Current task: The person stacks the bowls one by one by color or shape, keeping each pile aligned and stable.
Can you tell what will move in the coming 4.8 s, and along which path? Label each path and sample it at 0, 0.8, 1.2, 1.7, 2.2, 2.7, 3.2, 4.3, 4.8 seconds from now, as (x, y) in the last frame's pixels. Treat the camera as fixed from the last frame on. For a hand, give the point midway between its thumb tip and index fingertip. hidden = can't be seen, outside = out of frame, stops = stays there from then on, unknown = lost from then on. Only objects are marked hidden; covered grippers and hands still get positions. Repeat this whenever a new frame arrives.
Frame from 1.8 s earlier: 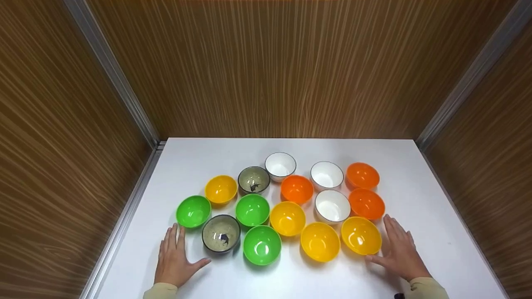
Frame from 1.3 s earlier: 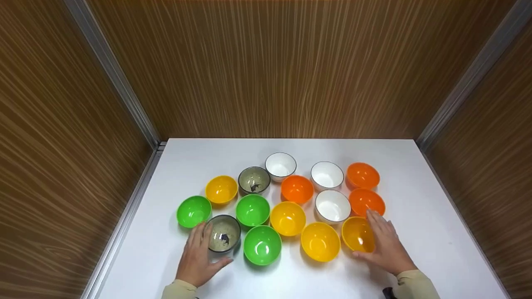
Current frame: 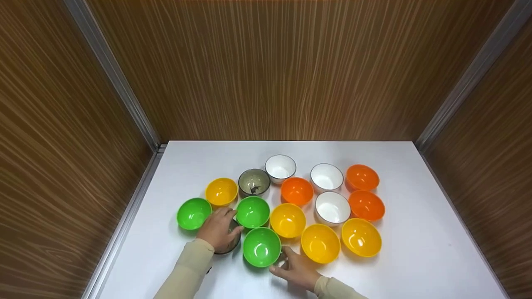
green plastic bowl: (253, 212) (253, 212) (253, 212) (253, 212) (256, 211) (257, 211) (256, 211) (261, 228) (260, 235)
left hand: (245, 217) (249, 214) (249, 220) (253, 215) (260, 212) (263, 208) (264, 206) (268, 226) (266, 234)
right hand: (277, 257) (272, 248) (272, 248) (271, 249) (272, 248) (270, 248) (271, 248) (268, 245) (267, 245)

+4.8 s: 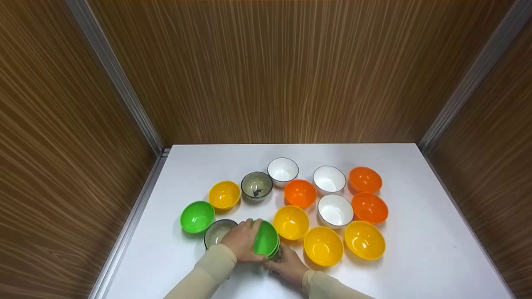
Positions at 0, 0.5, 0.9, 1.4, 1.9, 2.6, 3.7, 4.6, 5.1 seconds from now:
green plastic bowl: (263, 238) (261, 234) (260, 225) (258, 216) (258, 213) (255, 217) stops
green plastic bowl: (198, 217) (198, 217) (198, 217) (198, 217) (198, 217) (198, 217) (198, 217) (196, 217) (188, 207)
left hand: (269, 236) (268, 232) (267, 224) (264, 213) (262, 210) (233, 195) (178, 216) (184, 218) (176, 210)
right hand: (270, 248) (267, 244) (267, 239) (268, 231) (268, 225) (266, 222) (267, 218) stops

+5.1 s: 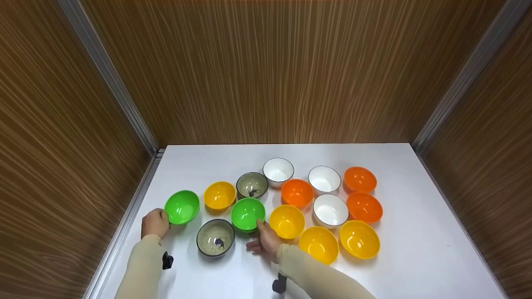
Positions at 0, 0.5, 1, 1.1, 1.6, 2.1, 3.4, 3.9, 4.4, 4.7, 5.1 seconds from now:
green plastic bowl: (182, 208) (204, 196) (232, 198) (235, 199) (244, 199) (247, 204) (248, 210) stops
left hand: (171, 211) (191, 195) (219, 195) (222, 196) (230, 196) (235, 199) (239, 204) stops

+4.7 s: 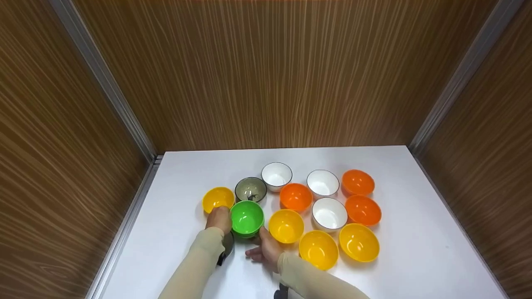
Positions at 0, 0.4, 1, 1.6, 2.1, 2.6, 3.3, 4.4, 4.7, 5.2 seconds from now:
left hand: (236, 212) (235, 212) (234, 207) (247, 218) (277, 234) (285, 238) (288, 231) stops
right hand: (261, 226) (261, 227) (263, 234) (302, 226) (319, 221) (317, 237) (318, 240) (315, 250) stops

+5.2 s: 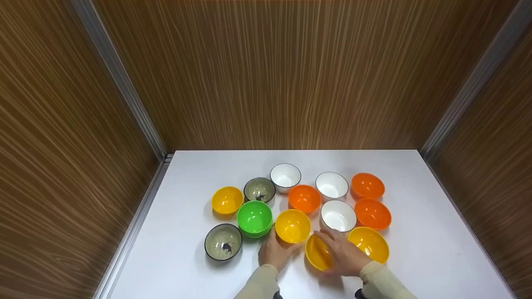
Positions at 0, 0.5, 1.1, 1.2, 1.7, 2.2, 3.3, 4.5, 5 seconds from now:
yellow plastic bowl: (321, 252) (315, 237) (301, 219) (297, 217) (289, 217) (285, 218) (289, 222) (293, 225) (293, 225)
right hand: (321, 249) (315, 236) (302, 218) (299, 216) (289, 214) (285, 215) (288, 218) (295, 220) (329, 214)

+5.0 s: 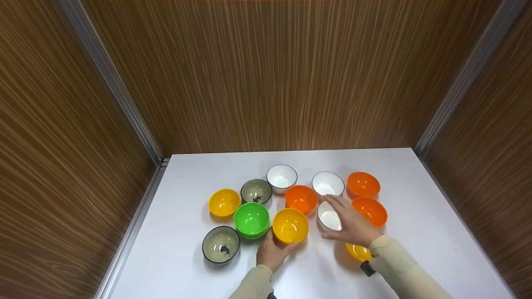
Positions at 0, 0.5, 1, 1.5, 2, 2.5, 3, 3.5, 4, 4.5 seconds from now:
yellow plastic bowl: (361, 248) (361, 248) (360, 245) (360, 245) (359, 245) (354, 243) (336, 234) (310, 226) (293, 219) (286, 215)
right hand: (325, 213) (352, 233) (358, 246) (358, 246) (357, 245) (353, 242) (334, 234) (310, 225) (295, 218) (285, 213)

